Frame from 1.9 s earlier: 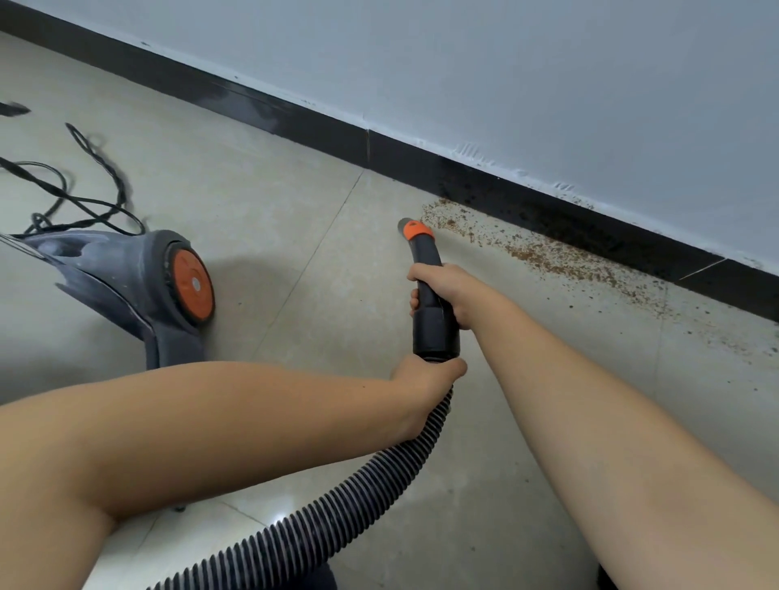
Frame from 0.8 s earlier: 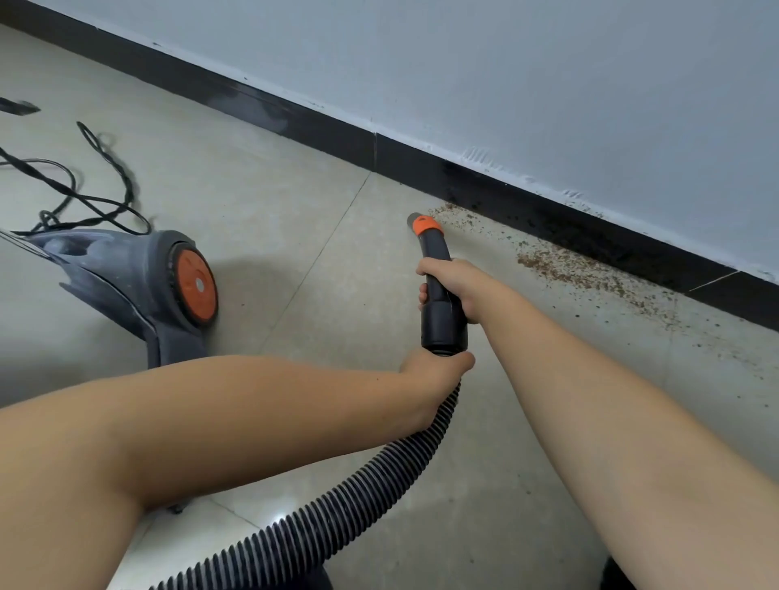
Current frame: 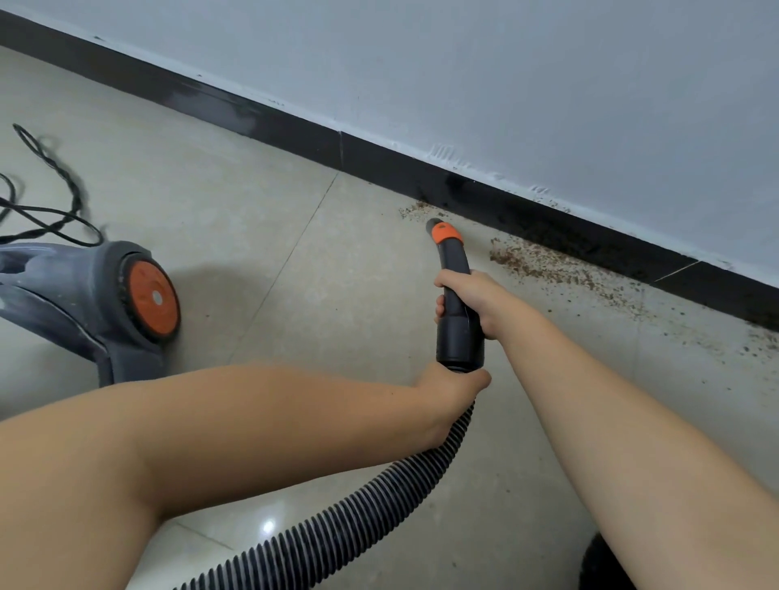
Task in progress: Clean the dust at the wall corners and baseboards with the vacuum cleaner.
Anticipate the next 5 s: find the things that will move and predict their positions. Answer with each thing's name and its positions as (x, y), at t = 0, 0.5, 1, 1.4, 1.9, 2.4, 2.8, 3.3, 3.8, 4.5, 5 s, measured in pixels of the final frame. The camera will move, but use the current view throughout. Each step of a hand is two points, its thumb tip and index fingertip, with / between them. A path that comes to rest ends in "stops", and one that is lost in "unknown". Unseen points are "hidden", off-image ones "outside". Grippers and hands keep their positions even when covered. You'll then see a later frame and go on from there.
black vacuum hose with orange-collared nozzle: (460, 338) (450, 328) (463, 321) (423, 296) (432, 313) (498, 432) (571, 474) (556, 423) (589, 439) (634, 479) (641, 488)
left hand: (487, 381)/(476, 375) (475, 370)/(465, 366) (484, 361)/(474, 357) (446, 331)/(438, 330) (459, 350)/(449, 348) (521, 480)/(510, 479) (592, 545)/(583, 531) (592, 483)/(577, 477) (622, 503)/(606, 493) (654, 547)/(640, 534) (664, 558)/(652, 546)
right hand: (433, 287)/(440, 285) (425, 276)/(432, 276) (441, 270)/(447, 270) (395, 250)/(403, 248) (405, 264)/(412, 261) (475, 355)/(484, 355) (557, 394)/(563, 398) (528, 351)/(530, 358) (569, 366)/(572, 371) (628, 407)/(634, 413) (630, 411)/(637, 417)

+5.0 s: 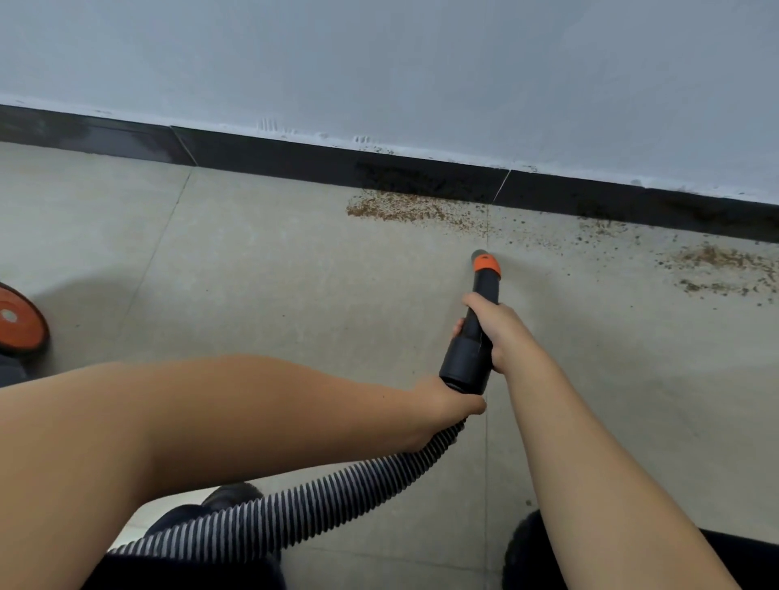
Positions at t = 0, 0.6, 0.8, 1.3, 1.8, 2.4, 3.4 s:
black vacuum hose with orange-collared nozzle: (467, 361) (421, 324) (385, 315) (419, 313) (449, 307) (369, 291) (463, 288)
left hand: (480, 408)/(471, 401) (445, 359)/(435, 358) (412, 347)/(402, 346) (439, 349)/(429, 349) (469, 341)/(459, 342) (392, 320)/(384, 321) (481, 322)/(470, 322)
right hand: (458, 305)/(466, 309) (394, 270)/(403, 273) (356, 265)/(365, 267) (396, 261)/(404, 263) (430, 255)/(436, 260) (343, 242)/(351, 244) (445, 240)/(453, 245)

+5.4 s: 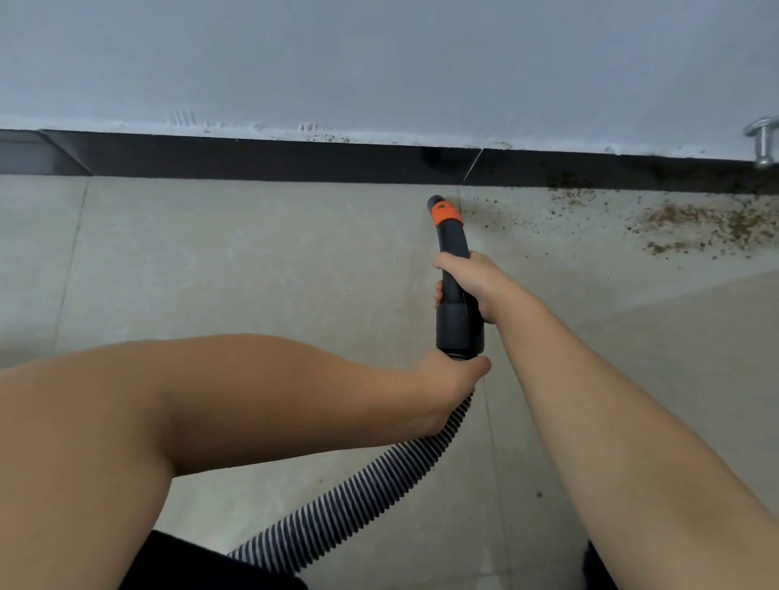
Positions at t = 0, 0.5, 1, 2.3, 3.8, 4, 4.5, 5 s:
black vacuum hose with orange-collared nozzle: (459, 327) (475, 355) (535, 362) (635, 386) (573, 334) (563, 326) (618, 306) (541, 320)
right hand: (431, 267)/(438, 267) (449, 295)/(455, 294) (499, 306)/(501, 311) (601, 328)/(606, 328) (537, 282)/(540, 284) (533, 274)/(536, 275) (595, 256)/(602, 259) (511, 270)/(514, 269)

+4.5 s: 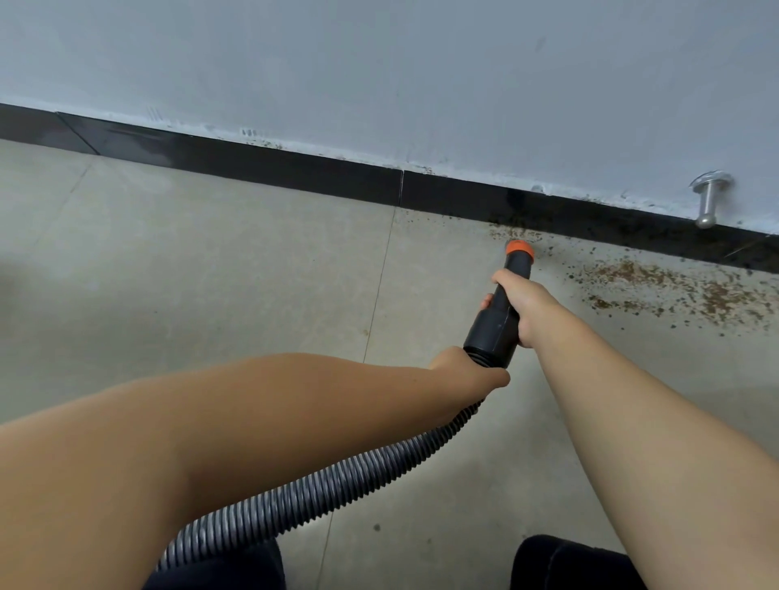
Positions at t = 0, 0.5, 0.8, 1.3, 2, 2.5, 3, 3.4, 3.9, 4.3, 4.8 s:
black vacuum hose with orange-collared nozzle: (492, 337) (404, 333) (444, 333) (448, 319) (453, 355) (527, 453) (541, 430) (676, 464) (647, 453) (595, 420) (679, 429)
left hand: (502, 379)/(486, 374) (422, 376)/(409, 369) (456, 374)/(443, 365) (464, 360)/(450, 355) (476, 400)/(463, 396) (550, 516)/(533, 513) (565, 494)/(548, 490) (717, 532)/(687, 521) (706, 506)/(684, 513) (636, 477)/(623, 480) (723, 491)/(683, 478)
right hand: (484, 283)/(494, 289) (386, 278)/(394, 280) (437, 279)/(445, 281) (438, 266)/(447, 269) (431, 296)/(438, 297) (503, 372)/(514, 376) (522, 360)/(527, 366) (653, 389)/(663, 395) (600, 393)/(603, 394) (561, 360)/(564, 363) (661, 363)/(664, 369)

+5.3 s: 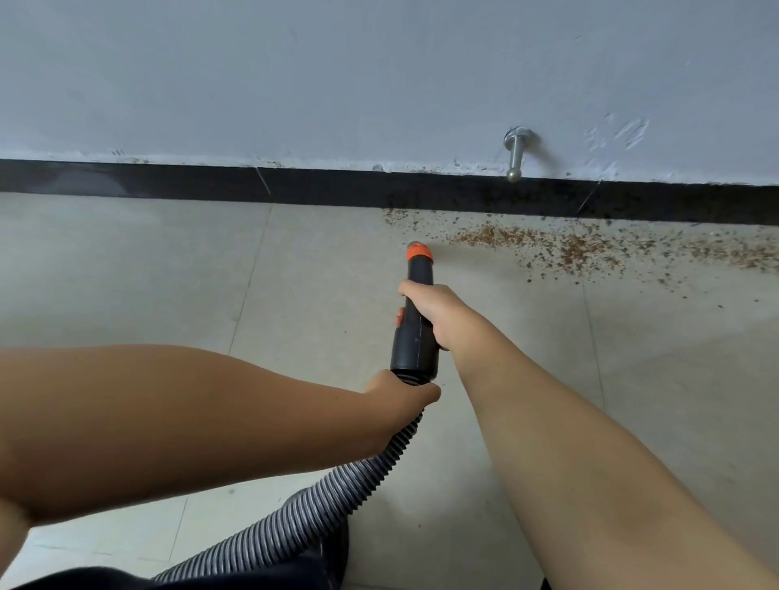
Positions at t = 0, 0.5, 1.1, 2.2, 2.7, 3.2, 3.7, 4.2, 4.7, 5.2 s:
black vacuum hose with orange-collared nozzle: (415, 348) (502, 340) (411, 338) (434, 322) (477, 316) (429, 305) (437, 323) (508, 321) (457, 317) (483, 342)
left hand: (436, 394)/(423, 393) (517, 382)/(496, 379) (432, 386)/(419, 381) (461, 355)/(446, 363) (496, 347)/(482, 353) (450, 331)/(440, 338) (461, 353)/(450, 359) (523, 354)/(509, 357) (477, 347)/(466, 350) (509, 380)/(497, 384)
right hand: (398, 295)/(405, 301) (491, 286)/(496, 294) (390, 287)/(398, 289) (410, 270)/(419, 279) (463, 262)/(468, 255) (407, 254)/(412, 246) (409, 271)/(411, 261) (500, 266)/(507, 263) (446, 262)/(453, 254) (463, 283)/(468, 278)

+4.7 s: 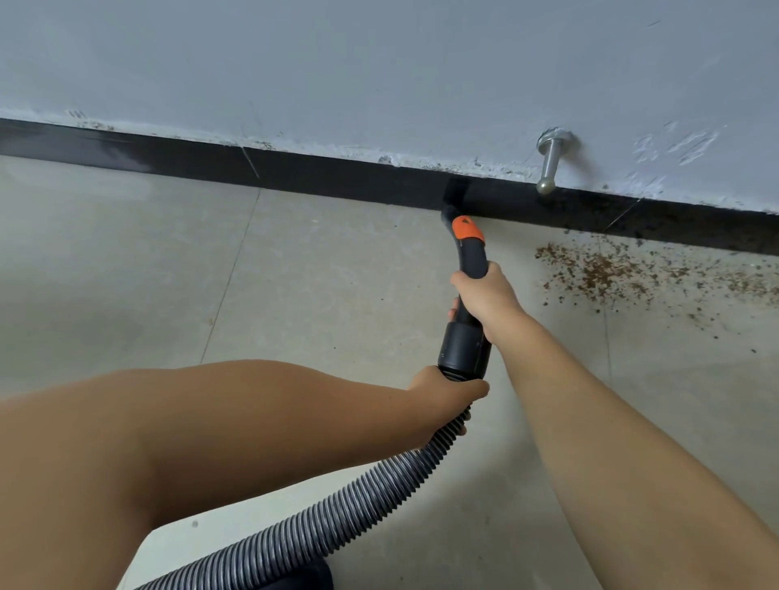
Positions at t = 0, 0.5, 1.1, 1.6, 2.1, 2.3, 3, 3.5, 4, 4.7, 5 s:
black vacuum hose with orange-collared nozzle: (464, 348) (492, 384) (442, 383) (485, 453) (594, 441) (583, 445) (681, 492) (718, 487) (670, 444) (720, 427) (646, 419)
left hand: (484, 390)/(472, 391) (521, 437)/(506, 439) (477, 435)/(456, 444) (522, 518)/(498, 528) (625, 505)/(596, 500) (616, 508)/(593, 504) (730, 575)/(692, 568) outside/(746, 556) (746, 513)/(709, 510) outside/(749, 494) (703, 478)/(678, 481)
right hand: (456, 281)/(465, 271) (474, 310)/(480, 302) (413, 306)/(419, 300) (452, 361)/(457, 353) (580, 352)/(591, 345) (569, 350)/(580, 341) (662, 398)/(660, 387) (695, 397)/(690, 380) (626, 362)/(616, 346) (684, 340)/(680, 336) (616, 336)/(612, 325)

